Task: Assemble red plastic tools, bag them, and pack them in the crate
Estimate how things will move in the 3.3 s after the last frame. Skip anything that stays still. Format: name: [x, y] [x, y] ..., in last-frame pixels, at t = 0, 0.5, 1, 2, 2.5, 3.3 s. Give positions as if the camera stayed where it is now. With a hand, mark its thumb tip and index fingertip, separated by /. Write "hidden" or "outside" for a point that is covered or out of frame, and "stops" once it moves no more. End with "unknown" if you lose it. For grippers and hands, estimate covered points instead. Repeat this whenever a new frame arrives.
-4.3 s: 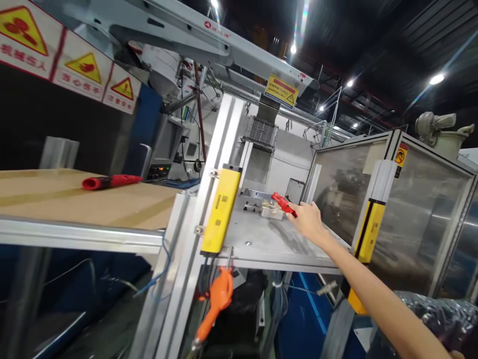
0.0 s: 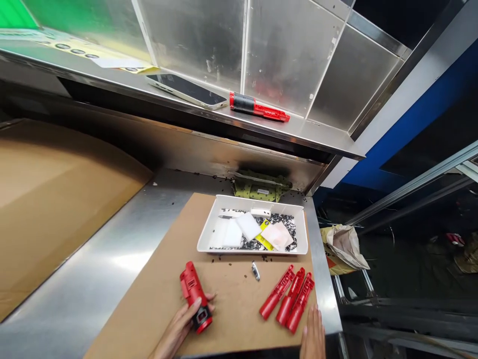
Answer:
red plastic tool with black grip: [196, 296] [195, 298] [187, 296] [217, 282] [234, 287] [217, 268]
white plastic tray of scraps: [254, 227] [253, 230] [251, 219] [253, 215] stops
left hand: [201, 297]/[211, 298] [199, 302]/[211, 303] [197, 297]/[204, 293] [237, 284]/[244, 273] [245, 282]/[245, 273] [221, 268]/[233, 259]
right hand: [309, 328]/[312, 304] [283, 253]/[282, 254] [283, 244]/[281, 239] [254, 278]/[247, 279] [249, 271]/[242, 272] [243, 276]/[239, 263]

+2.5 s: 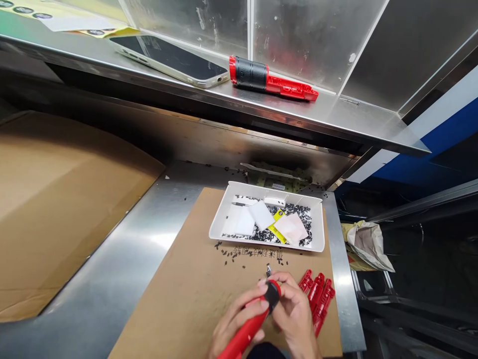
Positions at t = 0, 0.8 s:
red plastic tool with black grip: [248, 325] [228, 292]
left hand: [260, 330]/[260, 308] [232, 296]/[247, 274]
right hand: [265, 299]/[258, 297] [259, 309]/[253, 287]

